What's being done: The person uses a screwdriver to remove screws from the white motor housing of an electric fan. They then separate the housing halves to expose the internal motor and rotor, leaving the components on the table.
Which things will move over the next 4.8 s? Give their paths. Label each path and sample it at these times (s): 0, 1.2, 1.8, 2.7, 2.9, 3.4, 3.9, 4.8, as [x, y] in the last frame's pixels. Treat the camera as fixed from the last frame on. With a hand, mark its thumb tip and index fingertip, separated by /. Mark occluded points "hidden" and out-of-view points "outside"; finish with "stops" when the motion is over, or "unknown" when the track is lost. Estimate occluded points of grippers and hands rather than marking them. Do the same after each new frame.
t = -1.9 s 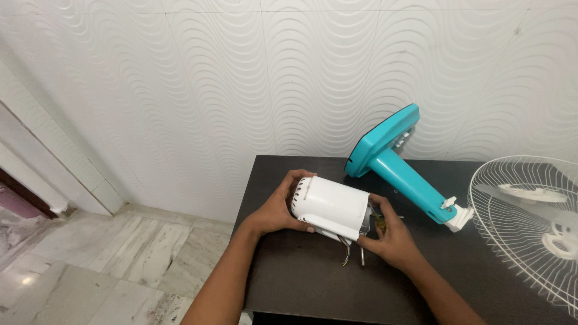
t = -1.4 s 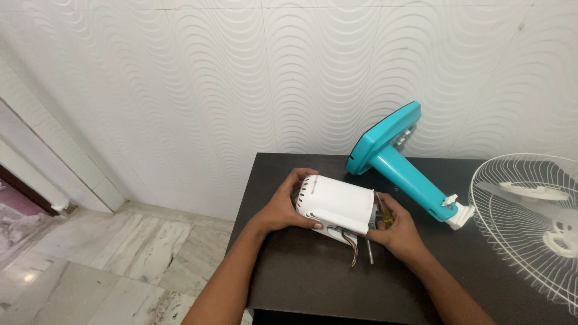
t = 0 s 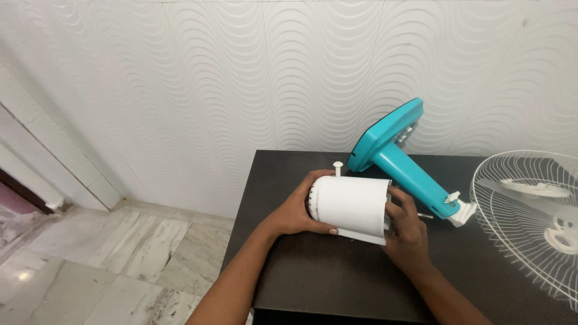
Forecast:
white plastic motor housing: [350, 207] [333, 182] [324, 190] [325, 193] [325, 195] [325, 198] [329, 200] [290, 169]
metal fan motor with shaft: [389, 212] hidden hidden hidden hidden hidden hidden [352, 197]
yellow-handled screwdriver: hidden [379, 208] [376, 215] [376, 214] [377, 216] [373, 216] [373, 220] [391, 210]
left hand: [335, 234]/[335, 173] [314, 200]/[320, 166] [315, 220]/[315, 164] [310, 204]/[311, 171] [306, 202]/[311, 172] [305, 206]/[312, 174] [310, 206]/[316, 176] [276, 171]/[268, 149]
right hand: [367, 222]/[381, 196] [353, 212]/[365, 180] [355, 216]/[362, 187] [362, 214]/[368, 207] [360, 215]/[367, 211] [360, 214]/[363, 214] [358, 218]/[363, 221] [373, 204]/[374, 222]

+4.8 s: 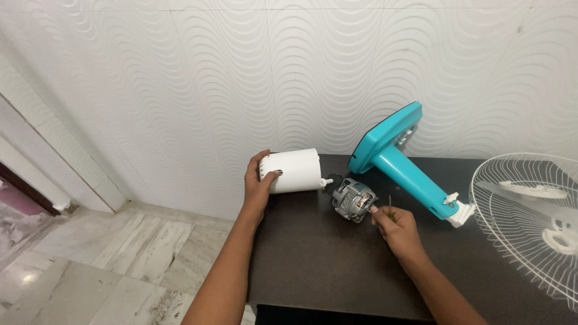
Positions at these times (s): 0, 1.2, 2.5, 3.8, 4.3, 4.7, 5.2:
white plastic motor housing: [291, 172] [293, 170] [388, 160] outside hidden hidden hidden
metal fan motor with shaft: [352, 200] [351, 207] [356, 220] [361, 211] [358, 205] stops
yellow-handled screwdriver: [391, 213] [407, 211] [452, 203] hidden hidden [424, 219] [418, 228]
left hand: [278, 174]/[270, 152] [333, 208]/[331, 190] [388, 193]/[350, 140] [366, 198]/[363, 185] [337, 190]/[338, 173] [332, 192]/[334, 192] [337, 202]/[331, 202]
right hand: [373, 207]/[374, 225] [389, 202]/[390, 207] [422, 186]/[429, 171] outside [388, 239]/[389, 226] [413, 220]/[417, 211] [406, 225]/[408, 210]

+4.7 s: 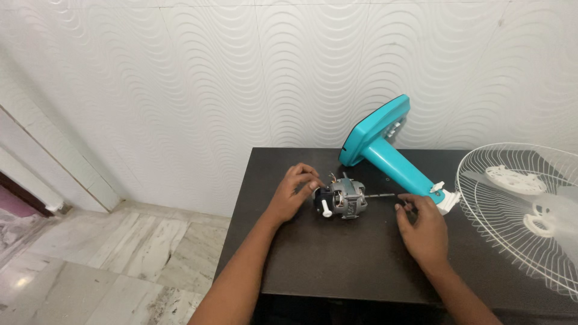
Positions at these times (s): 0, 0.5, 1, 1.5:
left hand: [319, 184]/[321, 183] [324, 193]/[318, 193] [313, 180]/[312, 182] [343, 227]/[345, 179]
right hand: [397, 208]/[400, 199] [391, 213]/[393, 198] [390, 215]/[385, 202] [378, 220]/[376, 207]

